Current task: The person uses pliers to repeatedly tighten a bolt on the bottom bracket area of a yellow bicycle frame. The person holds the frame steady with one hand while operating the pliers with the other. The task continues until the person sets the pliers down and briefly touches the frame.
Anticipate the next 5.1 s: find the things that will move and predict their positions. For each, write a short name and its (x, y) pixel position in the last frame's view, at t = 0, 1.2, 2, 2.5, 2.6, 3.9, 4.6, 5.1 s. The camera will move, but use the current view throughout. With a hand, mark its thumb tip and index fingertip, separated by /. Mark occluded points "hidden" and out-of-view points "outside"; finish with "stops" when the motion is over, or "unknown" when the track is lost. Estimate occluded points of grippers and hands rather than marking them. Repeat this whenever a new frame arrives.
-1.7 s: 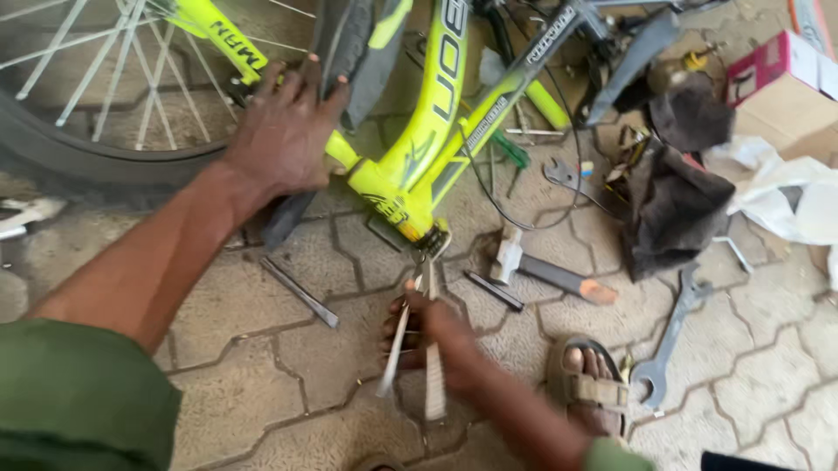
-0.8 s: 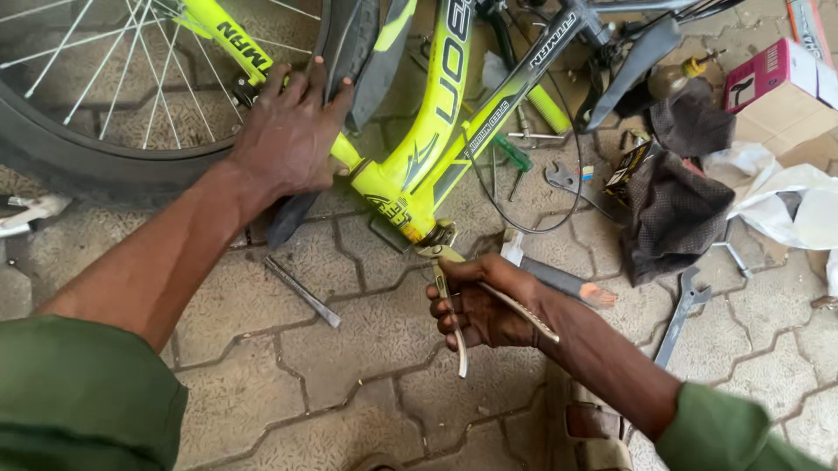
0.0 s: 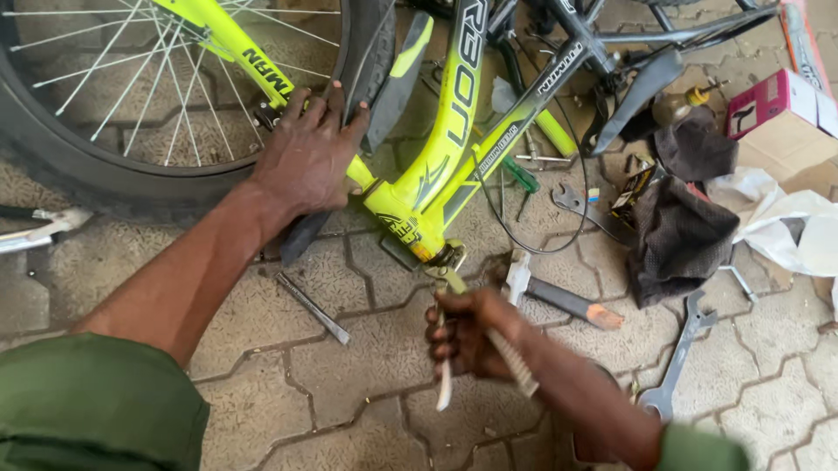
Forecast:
metal slip-joint pliers: (462, 314) (470, 310) (473, 319) (450, 325) (471, 307) (465, 309) (465, 306) (417, 335)
right hand: (440, 296)/(438, 319) (449, 285)/(442, 316) (451, 296)/(451, 321) (426, 302)/(417, 330) (450, 281)/(435, 315) (462, 299)/(446, 334) (458, 291)/(439, 333) (409, 317)/(392, 340)

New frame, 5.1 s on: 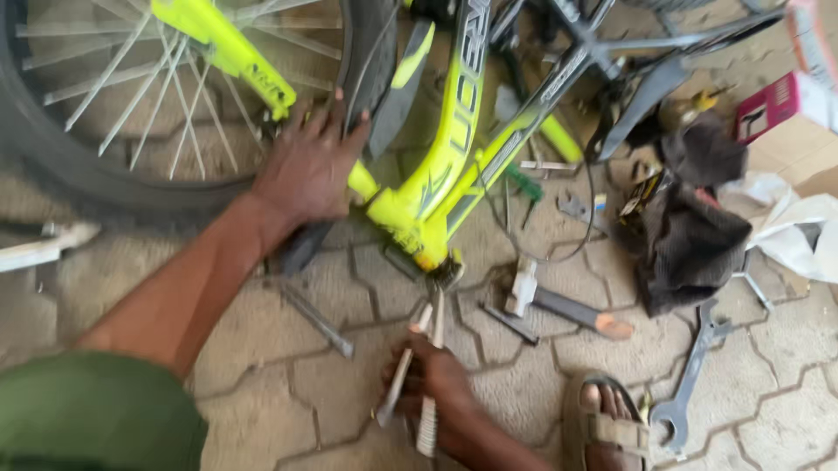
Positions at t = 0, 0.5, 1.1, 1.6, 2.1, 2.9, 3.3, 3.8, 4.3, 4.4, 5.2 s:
metal slip-joint pliers: (427, 343) (425, 345) (451, 337) (479, 318) (426, 345) (448, 337) (422, 347) (482, 322) (441, 343) (474, 322) (481, 319)
right hand: (418, 325)/(400, 348) (405, 336)/(398, 348) (428, 332)/(424, 349) (469, 303)/(463, 330) (412, 323)/(397, 353) (448, 319)/(419, 349) (409, 332)/(403, 349) (464, 297)/(452, 334) (430, 316)/(413, 350) (468, 299)/(450, 339) (463, 292)/(448, 345)

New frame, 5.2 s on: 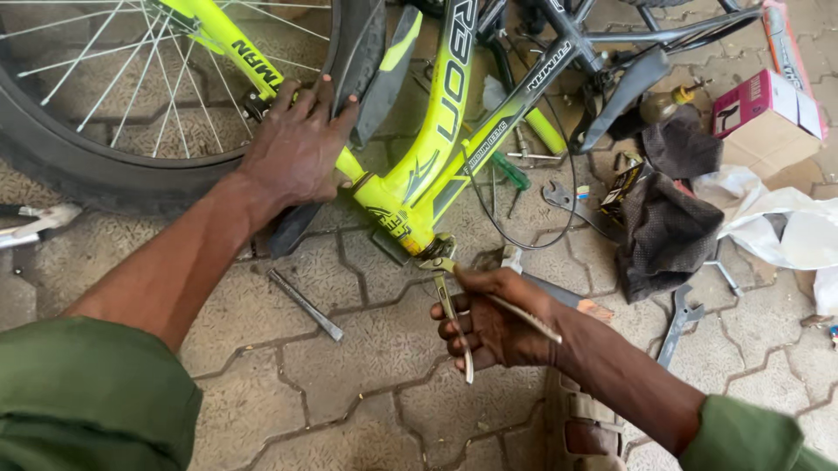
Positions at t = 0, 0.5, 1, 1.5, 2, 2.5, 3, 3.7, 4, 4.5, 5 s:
metal slip-joint pliers: (469, 296) (419, 325) (409, 330) (463, 310) (425, 325) (407, 330) (468, 310) (473, 311) (428, 330) (466, 312) (411, 333)
right hand: (452, 269)/(435, 322) (411, 300)/(394, 330) (396, 311)/(389, 329) (446, 281)/(438, 317) (411, 308)/(398, 334) (390, 316)/(383, 334) (448, 295)/(441, 323) (456, 293)/(448, 332) (411, 319)/(408, 340) (450, 287)/(440, 327) (396, 315)/(389, 336)

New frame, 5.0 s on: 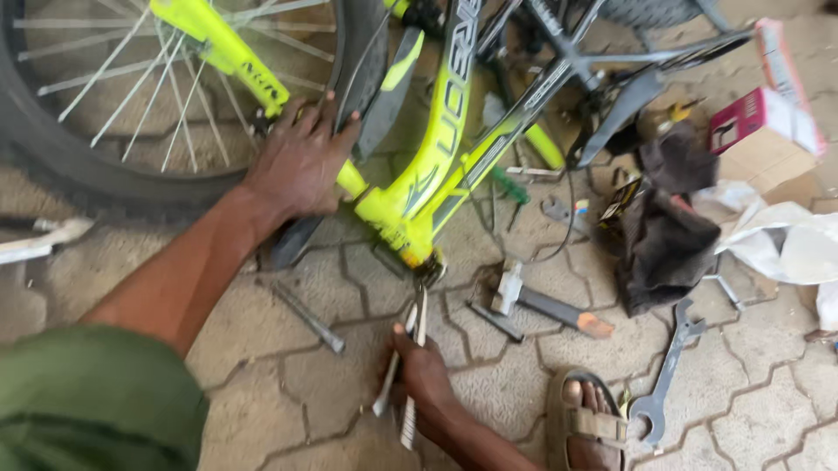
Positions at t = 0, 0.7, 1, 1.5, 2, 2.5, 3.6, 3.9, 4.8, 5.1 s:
metal slip-joint pliers: (412, 343) (408, 341) (449, 334) (420, 341) (464, 328) (411, 344) (444, 326) (395, 341) (405, 341) (433, 325)
left hand: (340, 202)/(350, 116) (338, 200)/(352, 116) (343, 204)/(352, 113) (347, 209)/(352, 124) (338, 212)/(347, 127) (334, 209)/(344, 130) (328, 211)/(341, 128) (329, 205)/(344, 131) (323, 208)/(331, 132) (319, 211)/(328, 130)
right hand: (398, 325)/(391, 347) (396, 328)/(383, 348) (436, 318)/(410, 344) (401, 324)/(391, 343) (449, 306)/(433, 343) (403, 337)/(388, 356) (428, 313)/(415, 334) (381, 328)/(372, 344) (396, 327)/(378, 349) (418, 311)/(408, 339)

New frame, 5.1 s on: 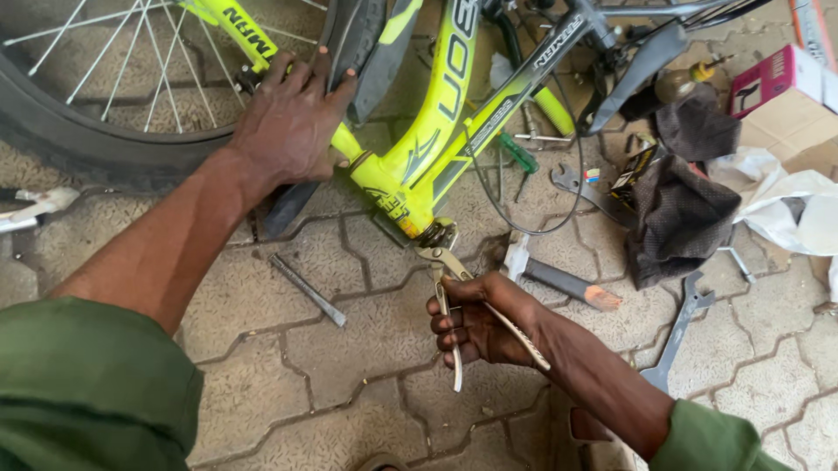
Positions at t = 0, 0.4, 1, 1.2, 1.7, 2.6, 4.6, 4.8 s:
metal slip-joint pliers: (465, 296) (407, 308) (423, 311) (411, 311) (466, 291) (445, 297) (423, 311) (407, 313)
left hand: (335, 167)/(345, 70) (333, 164)/(346, 71) (336, 168)/(344, 72) (337, 172)/(348, 72) (339, 166)/(344, 72) (331, 162)/(348, 69) (331, 171)/(342, 91) (333, 171)/(343, 83)
right hand: (448, 280)/(438, 310) (397, 293)/(384, 314) (411, 298)/(400, 320) (401, 291)/(387, 312) (458, 287)/(428, 315) (434, 286)/(408, 320) (416, 307)/(405, 334) (395, 307)/(380, 328)

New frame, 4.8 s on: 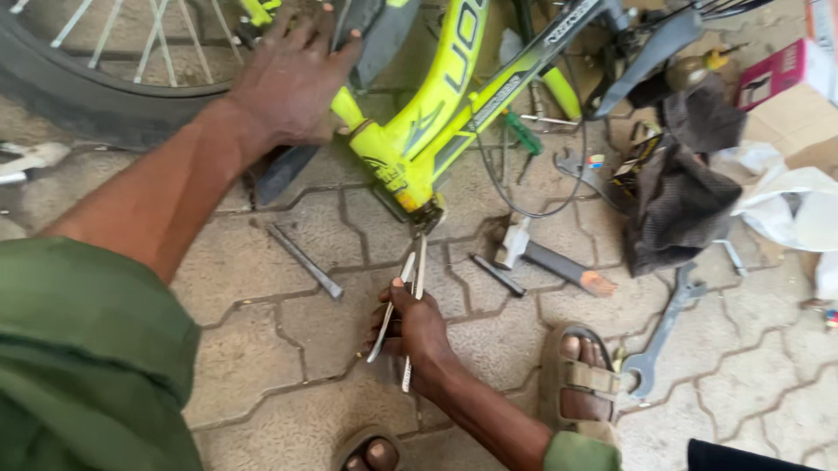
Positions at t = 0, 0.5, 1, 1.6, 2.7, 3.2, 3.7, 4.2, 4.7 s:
metal slip-joint pliers: (410, 288) (453, 271) (437, 280) (445, 270) (459, 267) (423, 287) (407, 290) (448, 269) (410, 286)
right hand: (397, 281)/(381, 303) (435, 257)/(421, 294) (436, 260)/(411, 299) (438, 263)/(407, 287) (448, 247)/(432, 279) (415, 271)/(390, 297) (392, 278)/(377, 296) (438, 248)/(419, 282) (405, 267)/(386, 294)

